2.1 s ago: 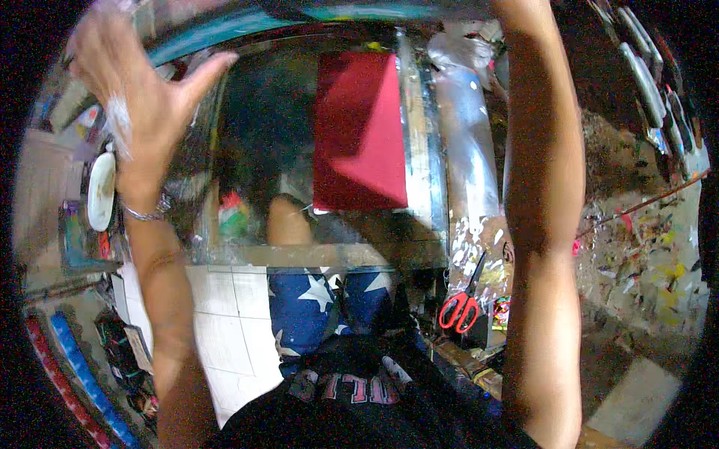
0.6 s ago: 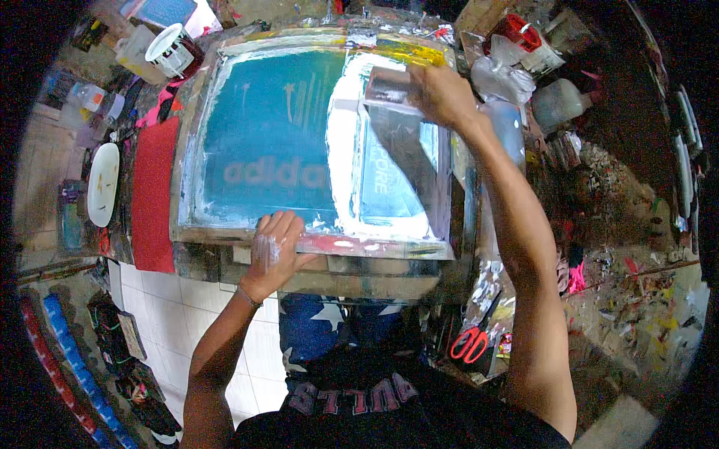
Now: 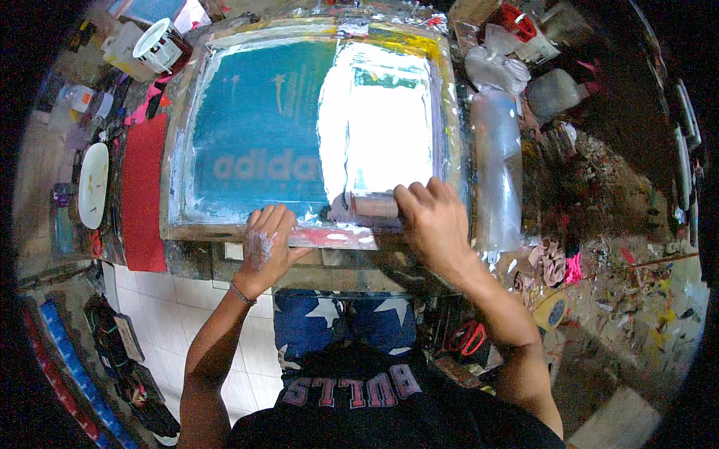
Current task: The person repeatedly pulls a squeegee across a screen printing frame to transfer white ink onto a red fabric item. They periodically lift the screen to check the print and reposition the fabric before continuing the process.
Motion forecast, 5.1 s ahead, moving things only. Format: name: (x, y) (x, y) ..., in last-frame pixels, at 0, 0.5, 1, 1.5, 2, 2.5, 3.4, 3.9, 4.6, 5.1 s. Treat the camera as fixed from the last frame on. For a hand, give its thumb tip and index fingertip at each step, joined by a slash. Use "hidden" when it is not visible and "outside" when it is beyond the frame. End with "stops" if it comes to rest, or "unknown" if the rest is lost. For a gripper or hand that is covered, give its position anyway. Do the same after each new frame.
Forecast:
wooden squeegee: (388, 207) (392, 74) (391, 103) (395, 53) (398, 144) (397, 178) (358, 95) (392, 177) (389, 103) (384, 79)
right hand: (408, 199)/(401, 186) (401, 76)/(401, 72) (405, 105)/(403, 98) (402, 60)/(401, 44) (413, 144)/(414, 139) (410, 186)/(413, 176) (370, 96)/(361, 86) (408, 181)/(408, 169) (398, 111)/(393, 97) (396, 89)/(396, 80)

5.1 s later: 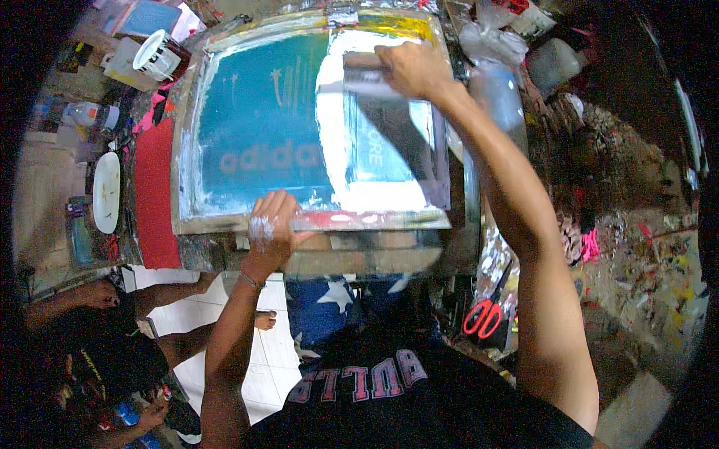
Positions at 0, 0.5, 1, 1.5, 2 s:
wooden screen printing frame with teal mesh: (312, 123) (307, 120) (305, 1) (395, 5) outside
wooden squeegee: (376, 64) (388, 173) hidden hidden hidden
red fabric bag: hidden hidden (382, 147) (387, 130) (333, 121)
left hand: (310, 233)/(293, 210) (318, 219)/(295, 198) (213, 14)/outside (353, 68)/(354, 48) (265, 99)/(261, 81)
right hand: (389, 73)/(388, 63) (400, 172)/(407, 160) outside (410, 64)/outside unknown

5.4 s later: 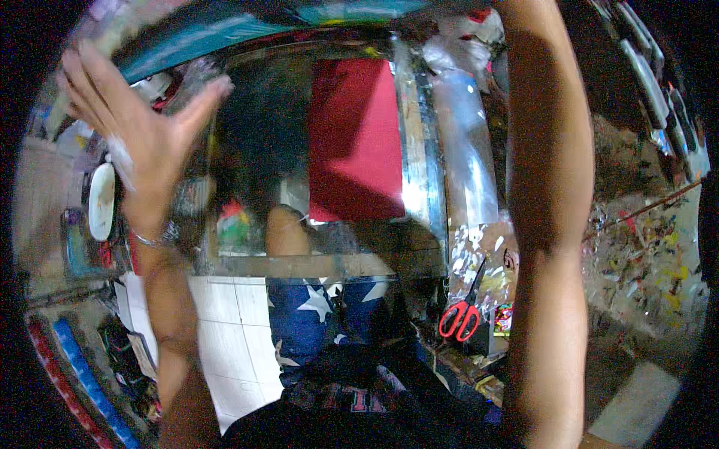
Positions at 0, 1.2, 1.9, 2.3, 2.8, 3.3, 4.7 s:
wooden screen printing frame with teal mesh: (281, 20) (279, 137) stops
wooden squeegee: hidden (356, 162) (354, 120) (351, 102) (350, 132) (356, 63) (352, 99)
left hand: (247, 85)/(185, 11) (288, 237)/(274, 212) stops
right hand: outside (372, 164)/(370, 153) (373, 119)/(363, 108) (374, 102)/(371, 95) (366, 129)/(363, 124) (362, 59)/(361, 54) (372, 106)/(371, 101)

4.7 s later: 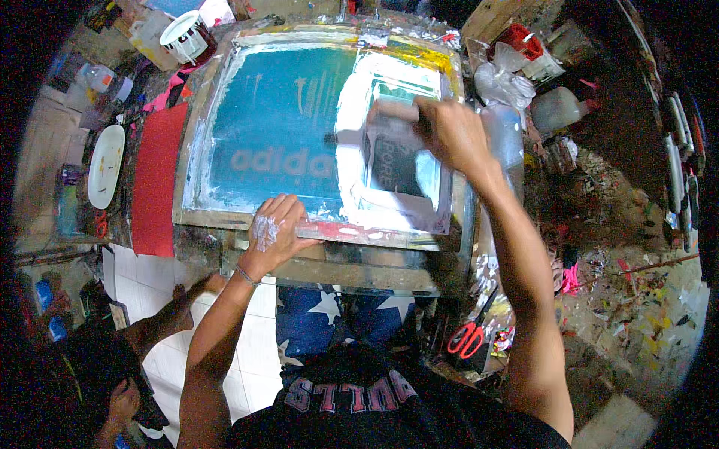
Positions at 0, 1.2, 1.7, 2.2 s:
wooden screen printing frame with teal mesh: (319, 132) (320, 110) (334, 37) outside
wooden squeegee: (404, 112) (423, 145) hidden hidden
red fabric bag: hidden (402, 235) (399, 151) (394, 145)
left hand: (311, 243)/(298, 217) (304, 191)/(272, 152) (371, 86)/(371, 67) (365, 91)/(366, 86)
right hand: (424, 124)/(423, 118) (439, 156)/(468, 139) unknown

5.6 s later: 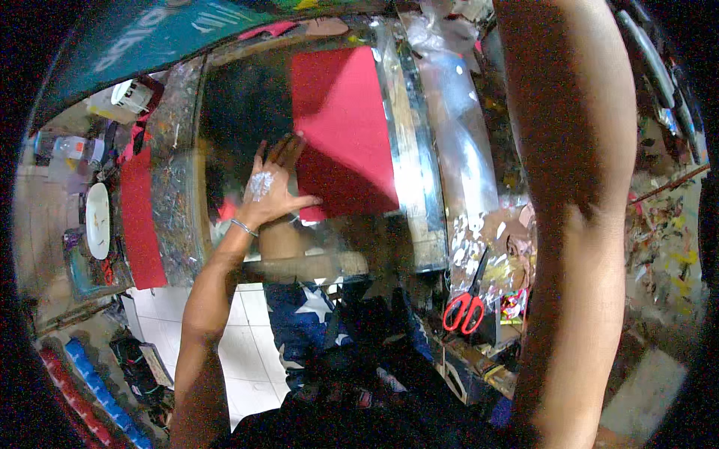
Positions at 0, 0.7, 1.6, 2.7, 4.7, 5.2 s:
wooden screen printing frame with teal mesh: hidden hidden (263, 134) (267, 137) (198, 30) outside
wooden squeegee: hidden hidden (334, 146) (328, 54) hidden hidden
red fabric bag: (343, 132) (345, 127) hidden hidden (325, 128) (365, 126)
left hand: (317, 203)/(301, 138) (319, 196)/(302, 134) (291, 232)/(271, 210) (290, 241)/(270, 218) (254, 70)/(250, 57) (332, 83)/(332, 74)

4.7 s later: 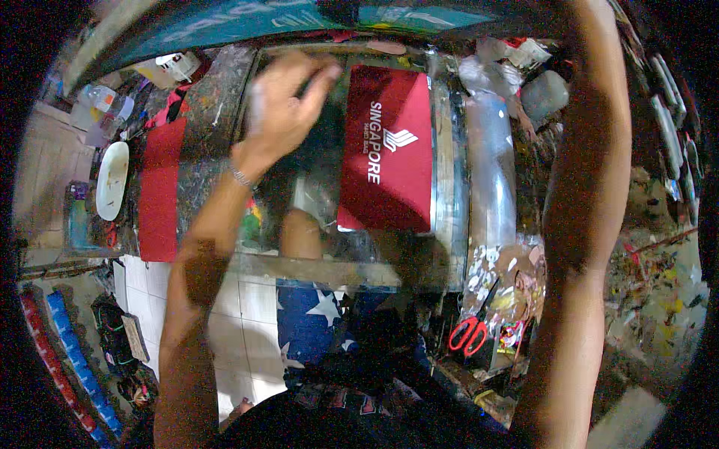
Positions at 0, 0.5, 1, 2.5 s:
wooden screen printing frame with teal mesh: (303, 18) outside outside hidden
red fabric bag: (386, 148) (402, 150) (233, 175) (69, 312)
red fabric bag: hidden hidden (378, 155) (394, 150)
left hand: (332, 75)/(329, 61) (377, 102)/(378, 93) (203, 119)/(197, 102) (352, 215)/(350, 152)

